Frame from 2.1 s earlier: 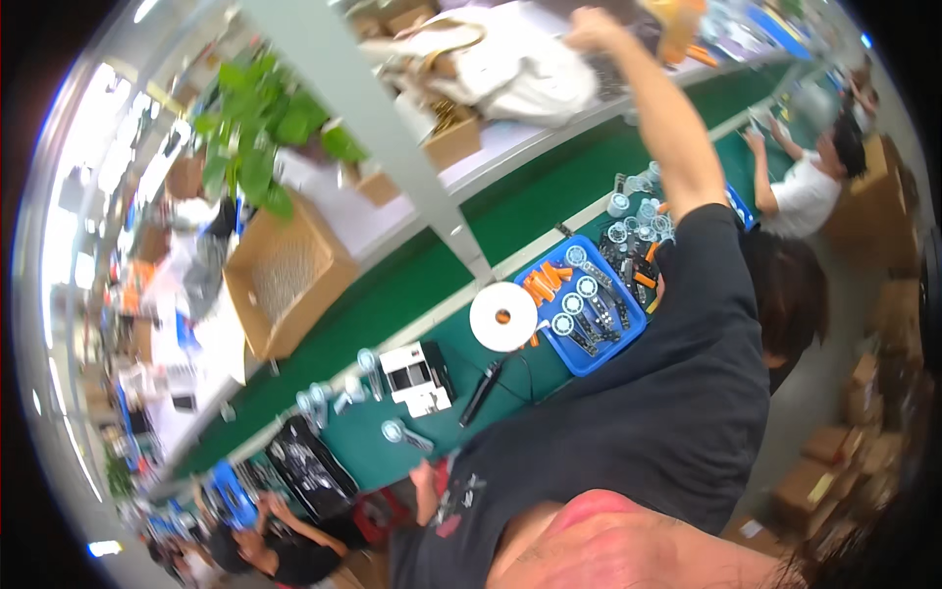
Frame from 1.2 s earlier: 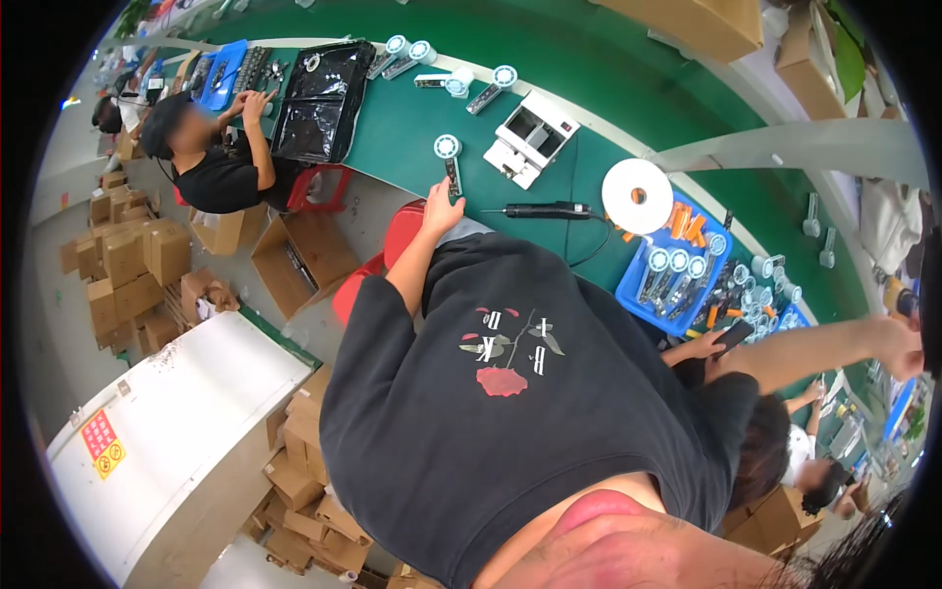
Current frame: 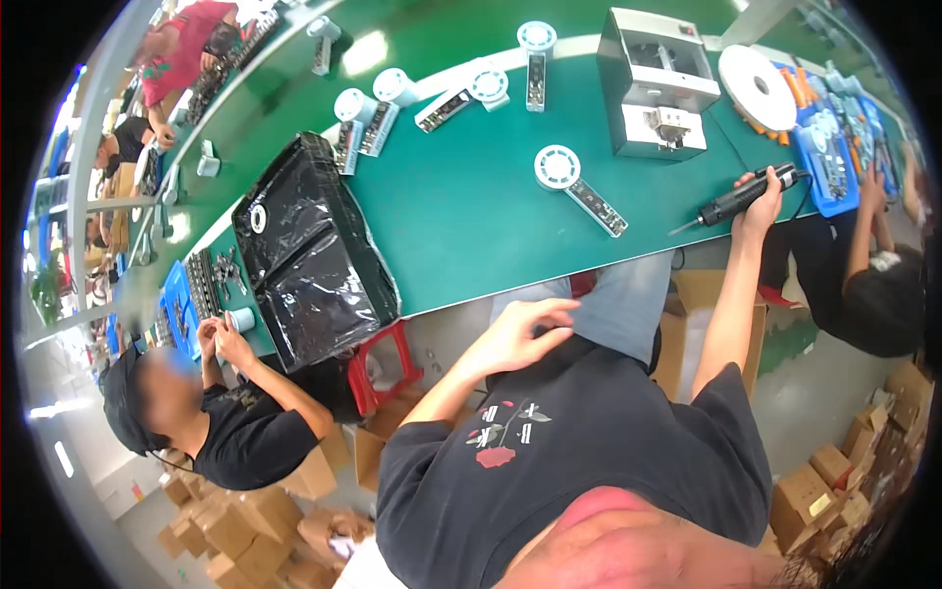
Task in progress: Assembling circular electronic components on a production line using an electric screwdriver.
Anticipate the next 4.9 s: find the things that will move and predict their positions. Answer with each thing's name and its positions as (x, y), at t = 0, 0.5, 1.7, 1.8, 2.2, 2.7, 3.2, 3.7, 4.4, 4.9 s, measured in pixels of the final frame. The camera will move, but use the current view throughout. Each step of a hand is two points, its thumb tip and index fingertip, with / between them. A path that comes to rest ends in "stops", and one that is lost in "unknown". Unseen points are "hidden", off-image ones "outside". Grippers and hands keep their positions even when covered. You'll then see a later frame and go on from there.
black electric screwdriver: (746, 196) (758, 215) stops
light blue handheld fan with exposed circuit board: (577, 187) (578, 188) (585, 187) (586, 182) (584, 159) (570, 185) (564, 188) (568, 187) (588, 178) (601, 178)
left hand: (568, 334)/(575, 312) (614, 235)/(596, 188) (615, 241)/(607, 189) (609, 253)/(600, 201) (664, 195)/(670, 175) (640, 243)/(626, 242) (633, 246)/(622, 247) (634, 244)/(625, 245) (640, 247)/(614, 247) (644, 249)/(622, 244)
right hand: (772, 169)/(762, 169) (792, 206)/(777, 180) (792, 209)/(779, 180) (793, 212)/(779, 184) (790, 212)/(775, 186) (788, 212)/(774, 184) (789, 213)/(774, 185) (789, 211)/(773, 184) (794, 219)/(780, 191) (789, 210)/(773, 184)

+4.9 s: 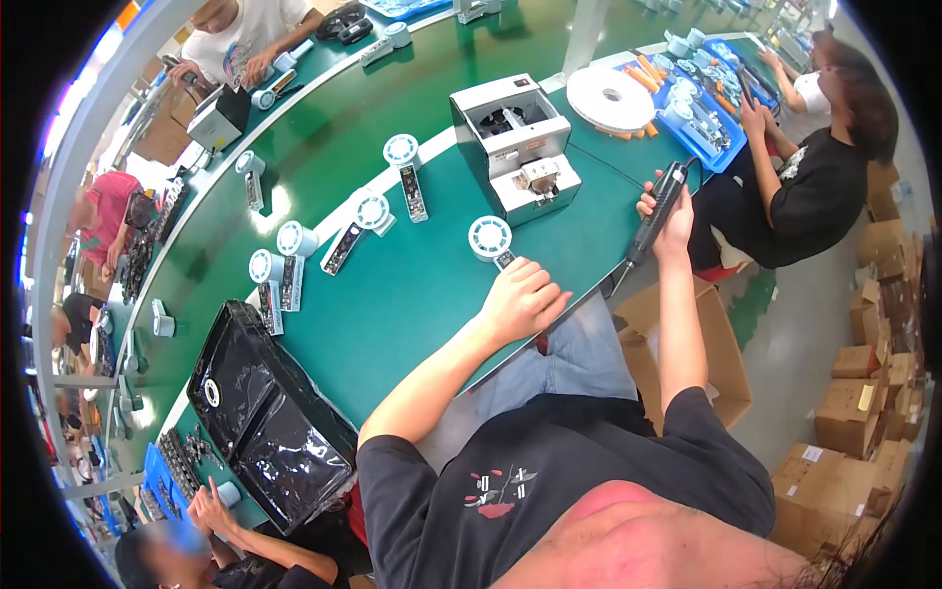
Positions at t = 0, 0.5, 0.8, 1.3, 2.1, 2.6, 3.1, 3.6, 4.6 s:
black electric screwdriver: (658, 212) (657, 214) (660, 209) (666, 208) (588, 94) (562, 154) (547, 166) (542, 177) (609, 89)
left hand: (566, 296)/(544, 302) (565, 304)/(552, 305) (567, 305)/(553, 287) (551, 305)/(529, 285) (547, 313)/(530, 283) (548, 305)/(531, 280) (549, 305)/(531, 279) (546, 307)/(530, 281) (533, 295)/(520, 262)
right hand: (682, 185)/(656, 171) (679, 186)/(655, 173) (684, 180)/(658, 167) (687, 175)/(658, 164) (649, 56)/(580, 41) (635, 121)/(553, 84) (618, 163)/(530, 117) (615, 174)/(507, 130) (682, 56)/(595, 44)

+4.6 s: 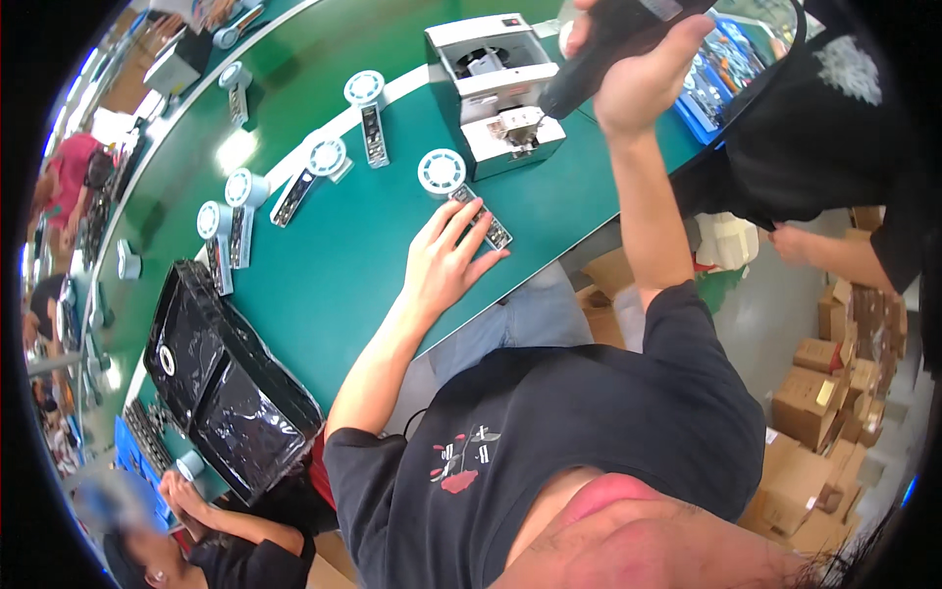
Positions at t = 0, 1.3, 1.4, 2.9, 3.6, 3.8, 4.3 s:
black electric screwdriver: (615, 41) (585, 165) (585, 166) (572, 186) (569, 203) (567, 205) (633, 121)
right hand: (711, 23)/outside (675, 178)/(578, 89) (673, 181)/(574, 92) (674, 201)/(568, 101) (665, 241)/(563, 118) (662, 255)/(555, 122) (760, 150)/(644, 32)

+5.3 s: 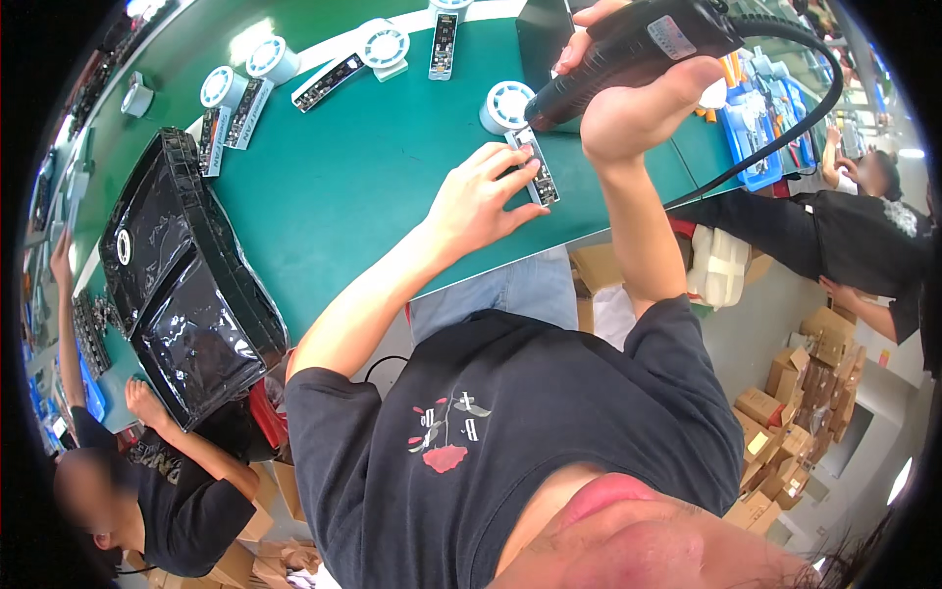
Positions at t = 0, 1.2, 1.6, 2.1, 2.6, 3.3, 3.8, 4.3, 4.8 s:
black electric screwdriver: (630, 56) (627, 74) (645, 170) (632, 187) (634, 183) (756, 111) (705, 57) (643, 45) (640, 43)
light blue handheld fan with exposed circuit board: (523, 138) (521, 138) (514, 132) outside outside outside outside hidden hidden
light blue handheld fan with exposed circuit board: (445, 34) (445, 34) (445, 34) (445, 34) (445, 34) (507, 129) (505, 132) (512, 136) (512, 134)
left hand: (539, 212)/(537, 166) (536, 209)/(538, 164) (542, 175)/(529, 142) outside (458, 10)/outside (516, 140)/(508, 70) (511, 149)/(496, 68) (521, 151)/(509, 70) (525, 155)/(506, 70)
right hand: (737, 72)/outside (747, 125)/(620, 5) (692, 131)/(642, 120) (672, 152)/(629, 139) (665, 147)/(633, 136) (800, 77)/(786, 64) outside/(731, 9) outside outside

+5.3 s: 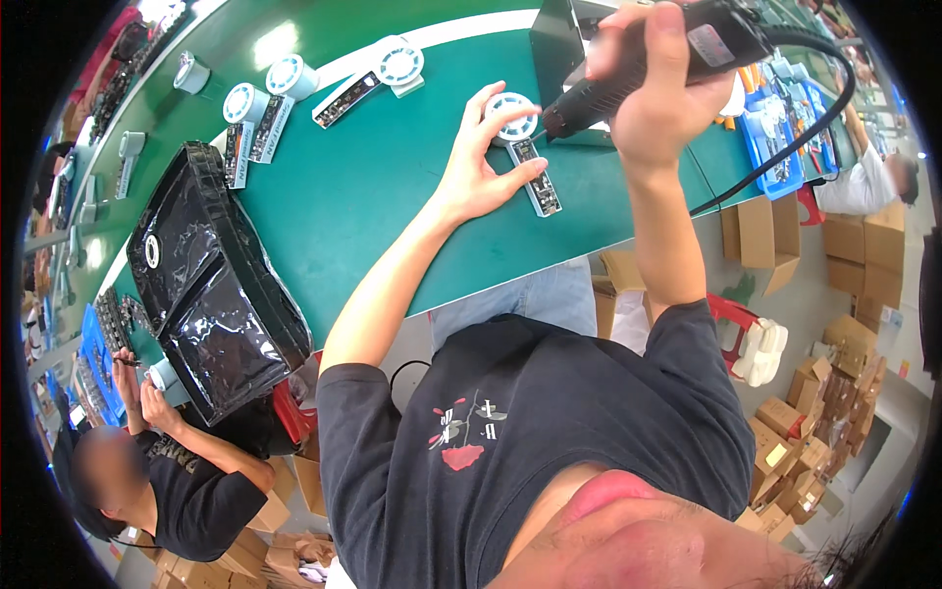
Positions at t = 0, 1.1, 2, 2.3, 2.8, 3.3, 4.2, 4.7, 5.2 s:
black electric screwdriver: (655, 69) (667, 82) (652, 80) (632, 69) (637, 70) (643, 74) (637, 71) (722, 73) (686, 144)
left hand: (539, 168)/(536, 107) (542, 164)/(537, 148) (543, 163)/(539, 143) (540, 163)/(542, 121) (537, 162)/(535, 99) (537, 163)/(534, 103) (534, 168)/(524, 97) (540, 165)/(509, 84) (547, 171)/(526, 90)
right hand: (667, 8)/(657, 2) (697, 31)/(692, 14) (658, 27)/(668, 11) (621, 14)/(633, 6) (631, 14)/(642, 6) (631, 23)/(631, 28) (620, 28)/outside (733, 15)/(729, 20) (689, 103)/(711, 80)

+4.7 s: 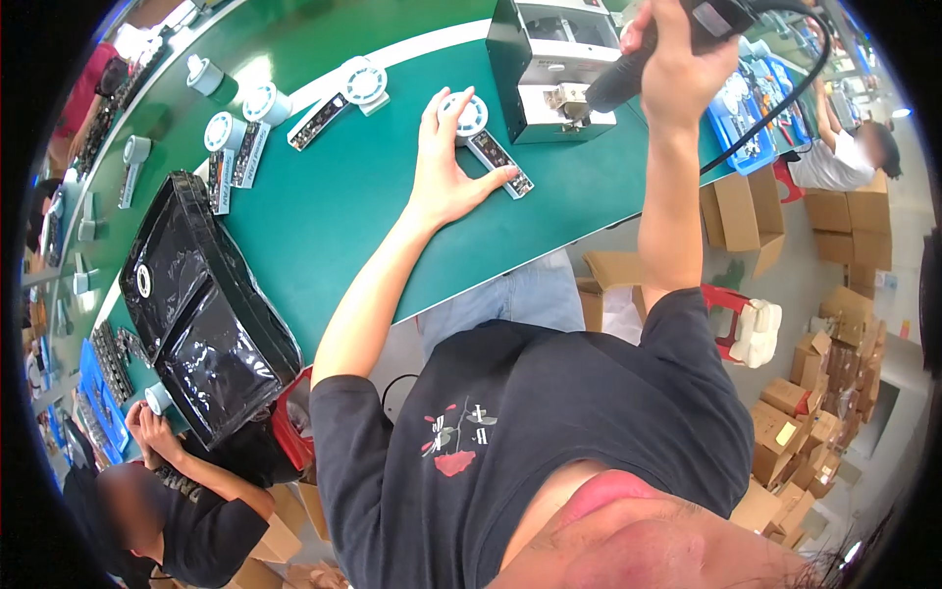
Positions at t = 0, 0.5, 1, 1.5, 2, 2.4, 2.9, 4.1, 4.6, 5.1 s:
black electric screwdriver: (665, 47) (637, 119) (647, 120) (648, 125) (644, 127) (644, 125) (641, 127) (645, 129) (643, 132) (639, 140)
left hand: (506, 164)/(468, 90) (514, 170)/(485, 94) (521, 188)/(520, 171) (521, 186)/(519, 176) (520, 184)/(516, 176) (519, 183)/(515, 175) (518, 184)/(512, 177) (510, 170)/(494, 107) (509, 170)/(494, 109) unknown
right hand: outside (633, 78)/(654, 54) (662, 77)/(678, 55) (667, 83)/(680, 62) (667, 85)/(681, 64) (664, 85)/(676, 65) (648, 84)/(670, 64) (654, 93)/(671, 71) (639, 101)/(663, 76) (636, 145)/(646, 85)

